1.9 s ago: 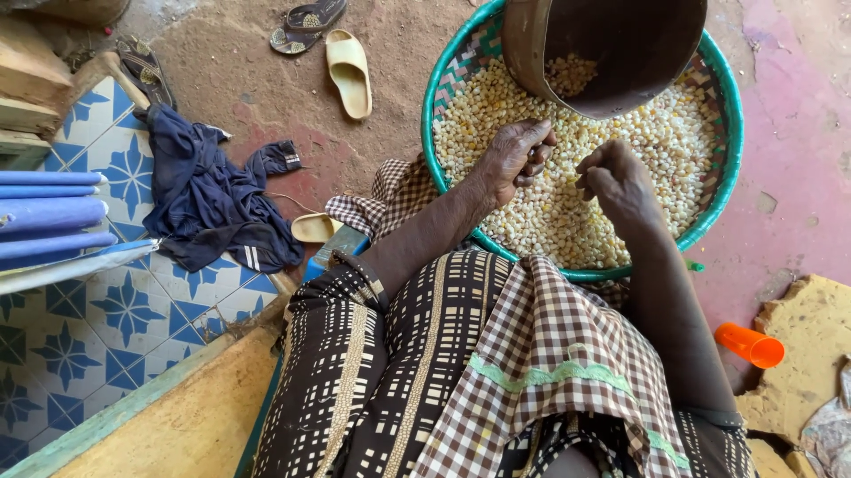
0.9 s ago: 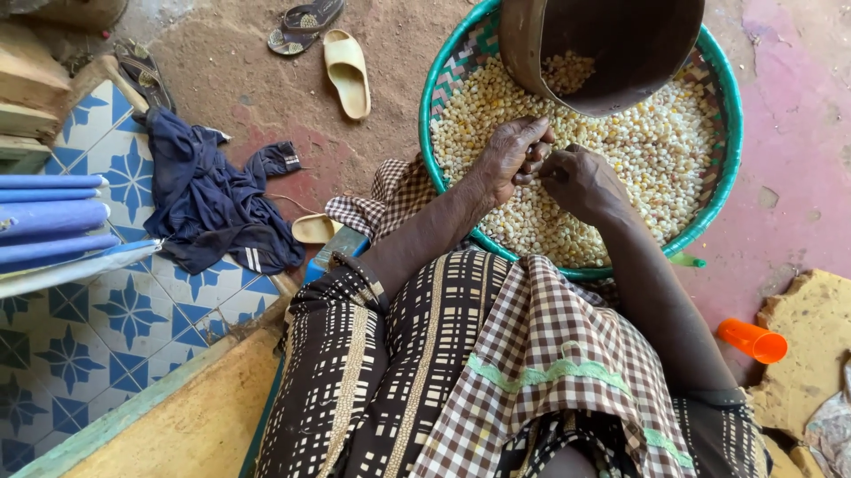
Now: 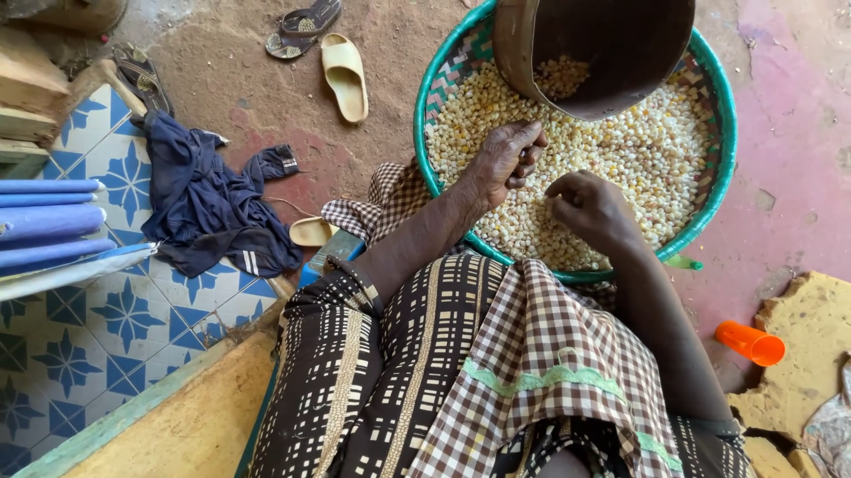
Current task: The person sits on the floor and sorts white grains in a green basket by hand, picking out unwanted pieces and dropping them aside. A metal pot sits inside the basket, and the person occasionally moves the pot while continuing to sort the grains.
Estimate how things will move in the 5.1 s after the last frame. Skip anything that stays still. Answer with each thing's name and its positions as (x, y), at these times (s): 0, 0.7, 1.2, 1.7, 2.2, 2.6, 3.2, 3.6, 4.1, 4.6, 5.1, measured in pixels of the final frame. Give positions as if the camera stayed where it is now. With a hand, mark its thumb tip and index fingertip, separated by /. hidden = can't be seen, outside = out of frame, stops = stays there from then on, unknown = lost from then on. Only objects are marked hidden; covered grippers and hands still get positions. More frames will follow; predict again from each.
handful of maize kernels: (520, 158) (518, 157) (517, 156) (519, 158) (518, 156) (520, 157) (535, 188) (528, 164) (512, 150) stops
left hand: (534, 122)/(543, 143) (532, 122)/(540, 143) (532, 121)/(539, 142) (531, 121)/(538, 142) (533, 120)/(540, 141) (532, 122)/(540, 143) (552, 133)/(561, 185) (542, 130)/(547, 154) (517, 114)/(528, 136) stops
right hand: (551, 210)/(548, 199) (559, 231)/(554, 218) (567, 220)/(561, 211) (572, 229)/(566, 214) (591, 202)/(581, 189) (565, 213)/(560, 200) (628, 177)/(602, 149) (598, 188)/(634, 176) (532, 241)/(514, 216) (631, 191)/(621, 175) (612, 209)/(606, 199)

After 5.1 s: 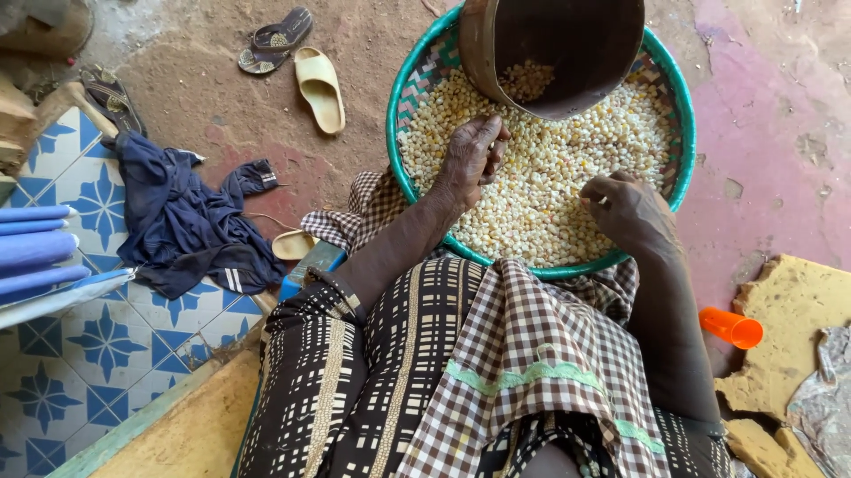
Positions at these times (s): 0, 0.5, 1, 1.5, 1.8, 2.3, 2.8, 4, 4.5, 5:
right hand: (594, 207)/(588, 197) (573, 196)/(576, 186) (600, 167)/(596, 151) (601, 162)/(599, 160) (568, 205)/(565, 199) (567, 212)/(557, 205) (556, 220)/(549, 206) (562, 197)/(559, 188) (556, 182)/(538, 174) (512, 213)/(508, 201)

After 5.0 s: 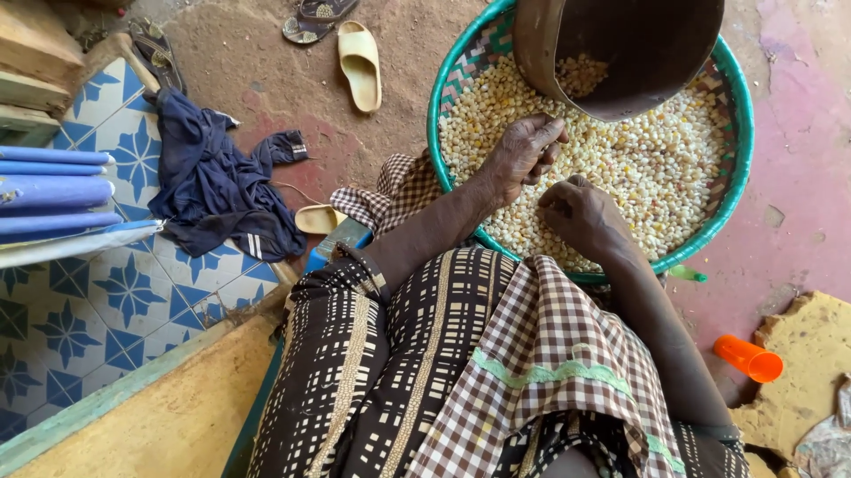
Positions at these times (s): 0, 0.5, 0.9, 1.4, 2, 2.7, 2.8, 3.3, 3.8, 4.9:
right hand: (547, 217)/(544, 204) (594, 191)/(590, 182) (592, 183)/(578, 177) (555, 188)/(556, 174) (573, 184)/(565, 165) (543, 197)/(545, 184) (541, 197)/(548, 185) (540, 213)/(533, 211) (555, 197)/(552, 187) (605, 192)/(599, 169)

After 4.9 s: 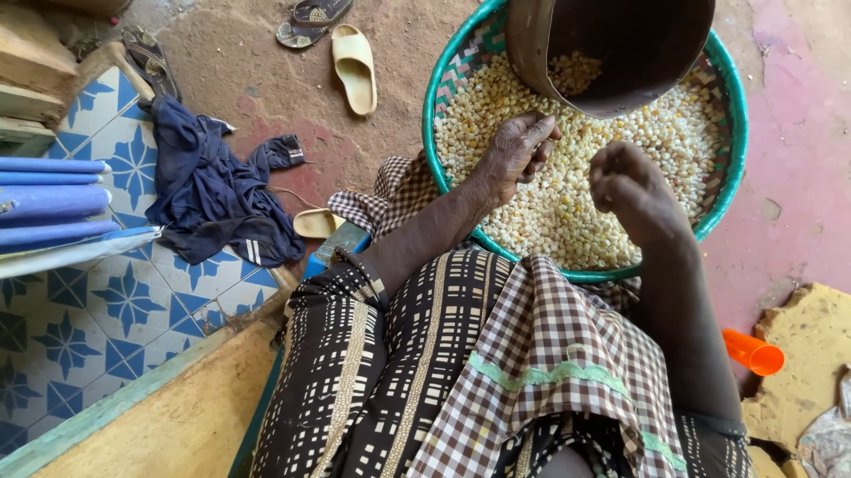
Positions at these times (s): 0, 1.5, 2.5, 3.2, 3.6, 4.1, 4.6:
handful of maize kernels: (535, 150) (532, 150) (545, 176) (533, 162) stops
left hand: (548, 118)/(553, 136) (547, 118)/(553, 135) (569, 140)/(570, 170) (546, 123)/(555, 148) stops
right hand: (599, 190)/(593, 167) (571, 207)/(575, 195) (627, 164)/(620, 150) (559, 239)/(550, 203) (636, 187)/(628, 157) (600, 189)/(594, 182) (566, 185)/(567, 177)

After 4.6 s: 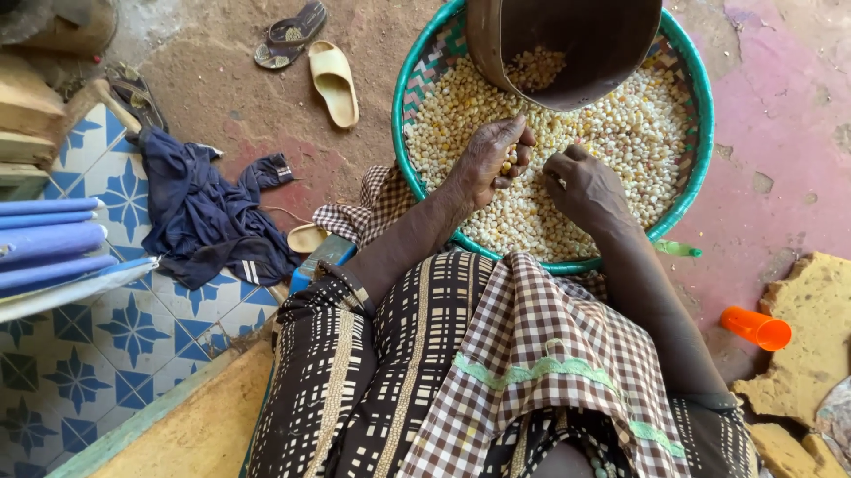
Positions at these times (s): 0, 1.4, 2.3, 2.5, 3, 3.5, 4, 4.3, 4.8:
right hand: (547, 178)/(548, 171) (561, 194)/(560, 182) (587, 171)/(581, 155) (562, 178)/(555, 170) (546, 184)/(542, 177) (549, 186)/(546, 178) (561, 144)/(555, 131) (541, 158)/(539, 147) (619, 127)/(607, 120)

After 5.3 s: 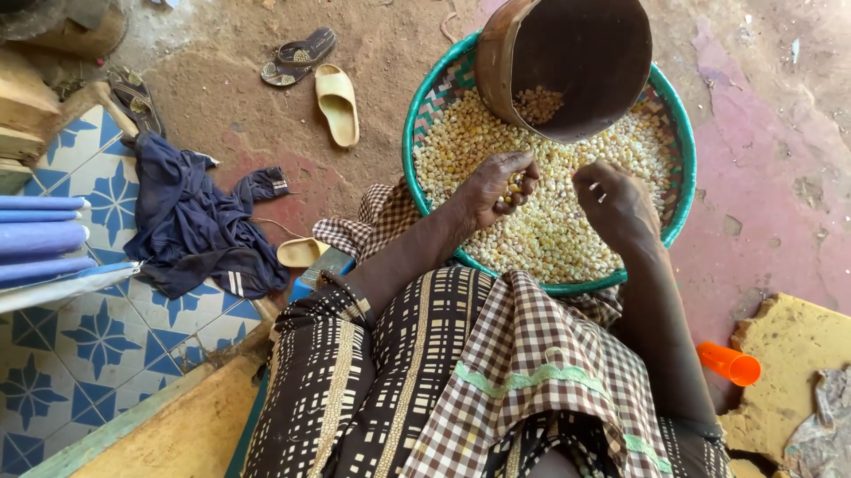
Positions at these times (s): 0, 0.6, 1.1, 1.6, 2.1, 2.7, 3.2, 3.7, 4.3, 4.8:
right hand: (580, 188)/(577, 182) (572, 193)/(571, 186) (617, 165)/(612, 159) (587, 170)/(597, 161) (532, 237)/(520, 223) (578, 184)/(600, 152) (548, 247)/(531, 218) (621, 193)/(627, 163) (612, 239)/(607, 232) (599, 237)/(592, 229)

